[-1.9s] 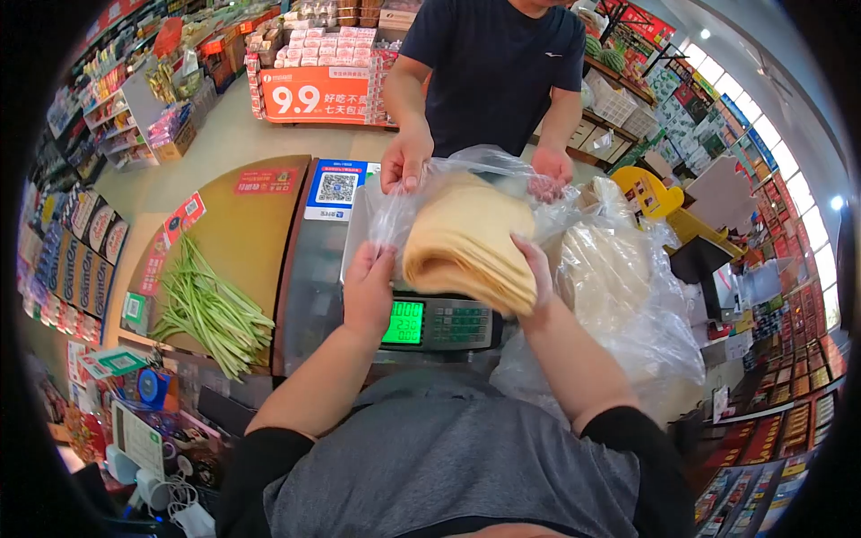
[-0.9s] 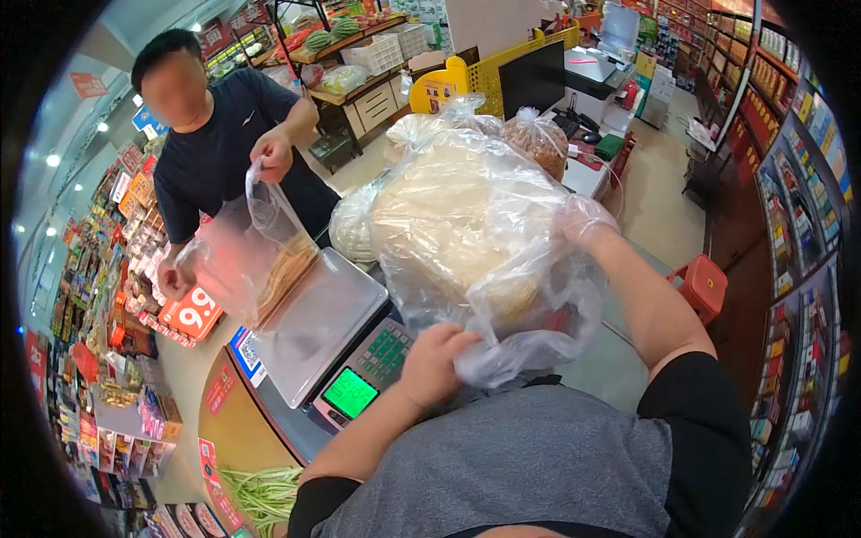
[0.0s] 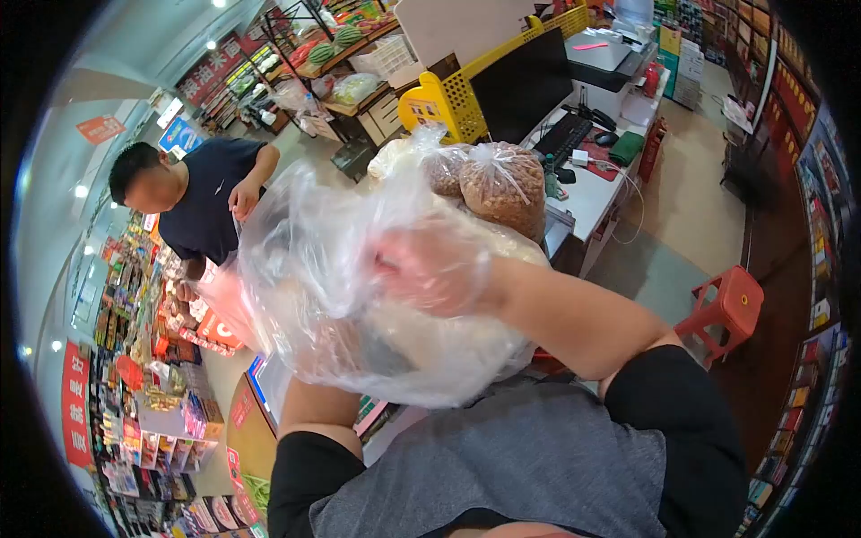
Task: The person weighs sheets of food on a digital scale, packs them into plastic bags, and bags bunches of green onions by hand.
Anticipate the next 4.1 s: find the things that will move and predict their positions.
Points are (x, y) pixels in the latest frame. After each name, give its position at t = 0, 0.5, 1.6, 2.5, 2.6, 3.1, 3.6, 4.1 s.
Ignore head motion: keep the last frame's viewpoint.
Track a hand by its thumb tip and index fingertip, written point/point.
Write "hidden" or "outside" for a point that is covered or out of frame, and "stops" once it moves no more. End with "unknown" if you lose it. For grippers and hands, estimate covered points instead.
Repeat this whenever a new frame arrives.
large clear plastic bag of tofu sheets: (404, 296) (416, 305) (419, 273) (427, 270) stops
left hand: (362, 252)/(359, 236) (420, 234)/(420, 221) (484, 330)/(490, 318) (513, 290)/(518, 248) (509, 295)/(514, 252) (505, 304)/(508, 283) (449, 363)/(426, 333) (374, 415)/(376, 414)
right hand: (384, 289)/(372, 268) (366, 264)/(354, 253) (389, 324)/(372, 295) (480, 262)/(483, 256) (493, 250)/(494, 251) (513, 327)/(505, 306) (467, 323)/(460, 327) (458, 393)/(434, 385)

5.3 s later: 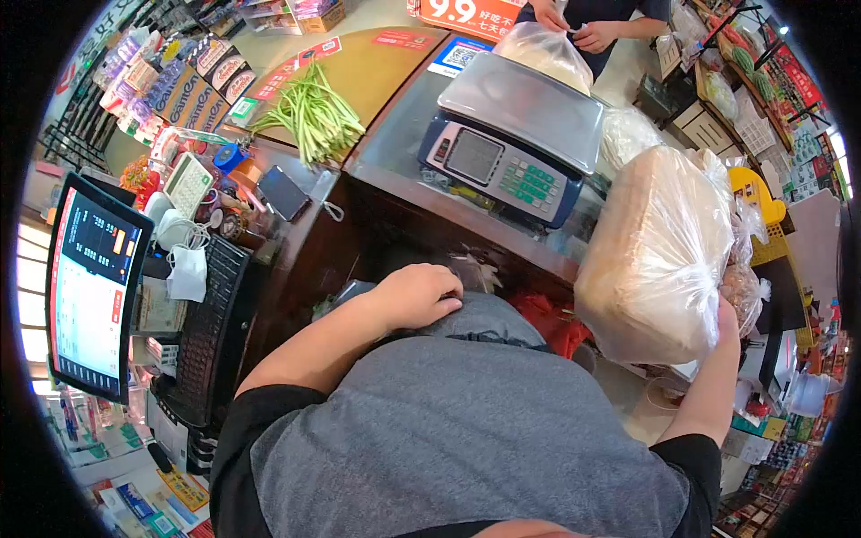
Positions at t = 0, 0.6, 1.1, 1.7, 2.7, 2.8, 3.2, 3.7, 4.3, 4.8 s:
clear plastic carrier bag with handles: hidden hidden (350, 295) (352, 301) (339, 259) (355, 245) (330, 211) (317, 180) (318, 150) (305, 156)
left hand: (457, 306)/(455, 295) (343, 305)/(344, 298) (318, 351)/(318, 349) (330, 433)/(333, 432) (337, 279)/(342, 270) (333, 252)/(340, 255) (315, 229)/(316, 221) (250, 150)/(241, 123) (271, 141)/(272, 132) (203, 146)/(209, 148)
right hand: (715, 287)/(699, 287) (669, 389)/(663, 390) (377, 294)/(375, 299) (341, 329)/(339, 327) (356, 273)/(346, 265) (370, 271)/(364, 263) (348, 222)/(332, 175) (331, 165)/(341, 162) (273, 129)/(287, 124) (327, 109)/(348, 107)

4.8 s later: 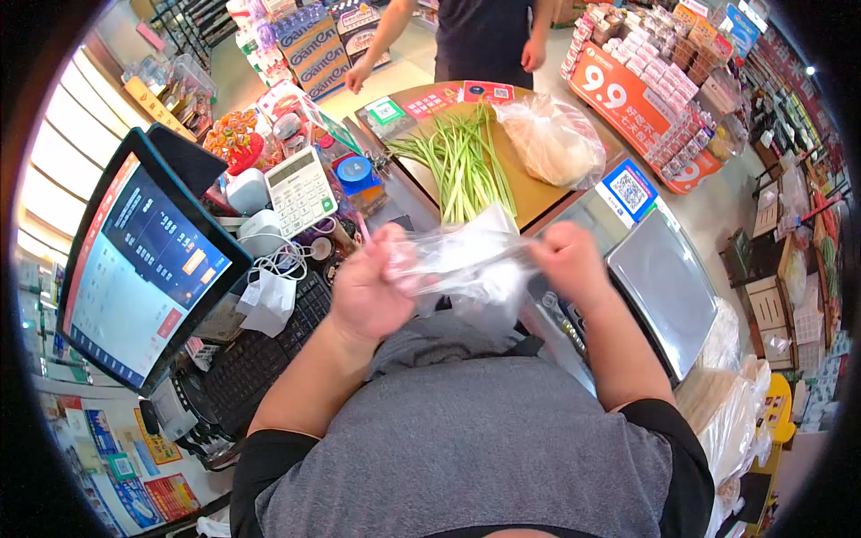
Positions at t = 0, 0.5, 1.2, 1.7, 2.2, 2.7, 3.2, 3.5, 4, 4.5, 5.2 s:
bunch of green onions: (461, 161) (461, 161) (460, 174) (468, 166) (513, 90) (616, 171) (659, 228) (631, 214) (600, 192) (583, 204) (588, 188)
clear plastic carrier bag with handles: (471, 266) (513, 283) (498, 267) (498, 267) (498, 267) (498, 267) (500, 201) (498, 205) (498, 277) (501, 243) (498, 223)
left hand: (382, 243)/(390, 249) (510, 283)/(515, 256) (460, 184)/(454, 192) (480, 169)/(480, 166) (518, 125)/(496, 67) (511, 289)/(502, 281) (495, 164)/(502, 166) (467, 183)/(474, 179) (494, 221)/(469, 206) (489, 175)/(496, 174) (461, 204)/(480, 214)
right hand: (531, 246)/(552, 257) (523, 265)/(509, 236) (476, 164)/(488, 179) (458, 150)/(454, 162) (514, 83)/(494, 73) (651, 155)/(628, 129) (708, 230)/(690, 189) (683, 214)/(661, 175) (652, 186)/(630, 154) (606, 196)/(595, 176) (588, 185)/(587, 169)

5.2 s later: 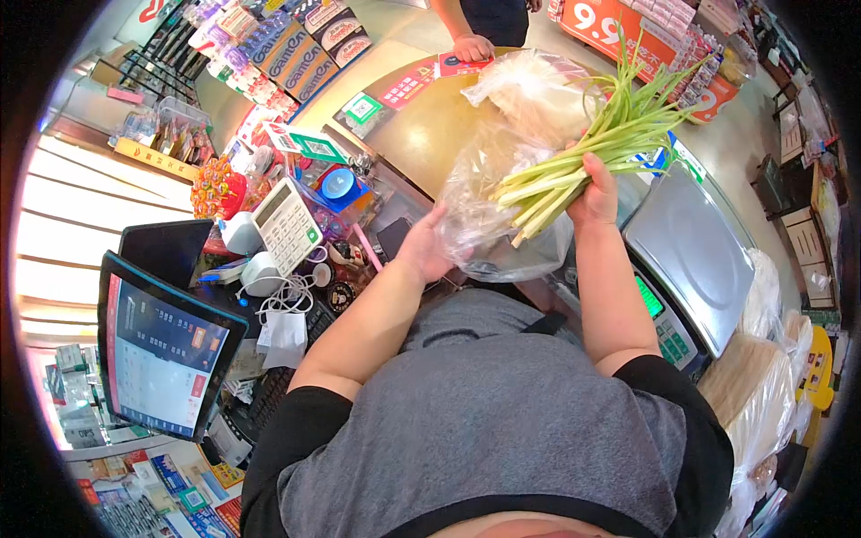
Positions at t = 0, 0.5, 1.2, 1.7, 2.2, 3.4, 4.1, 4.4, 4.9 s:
folded stack of yellow tofu sheets: (541, 101) (541, 101) (541, 101) (541, 101) (544, 91) (449, 277) (470, 283) (455, 274) (425, 293)
small clear plastic bag for tofu sheets: (537, 95) (537, 95) (537, 95) (537, 95) (538, 87) (453, 276) (467, 279) (465, 272) (423, 294)
bunch of green onions: (589, 155) (620, 134) (480, 220) (466, 229) (450, 205) (473, 206) (466, 244) (451, 240) (384, 294)
clear plastic carrier bag with handles: (498, 208) (476, 199) (486, 231) (462, 238) (462, 220) (472, 239) (475, 258) (474, 256) (448, 272)
left hand: (446, 204)/(471, 207) (397, 193)/(419, 183) (399, 253)/(415, 245) (335, 218)/(345, 222) (379, 244)/(382, 249) (380, 250)/(382, 252) (383, 289)/(385, 280) (326, 268)/(330, 254) (539, 373)/(546, 362)
right hand: (585, 157)/(582, 134) (583, 165)/(593, 131) (496, 223)/(494, 201) (573, 182)/(581, 159) (501, 104)/(518, 90) (439, 249)/(433, 249) (467, 240)/(448, 211) (615, 273)/(622, 253) (491, 320)/(486, 265)

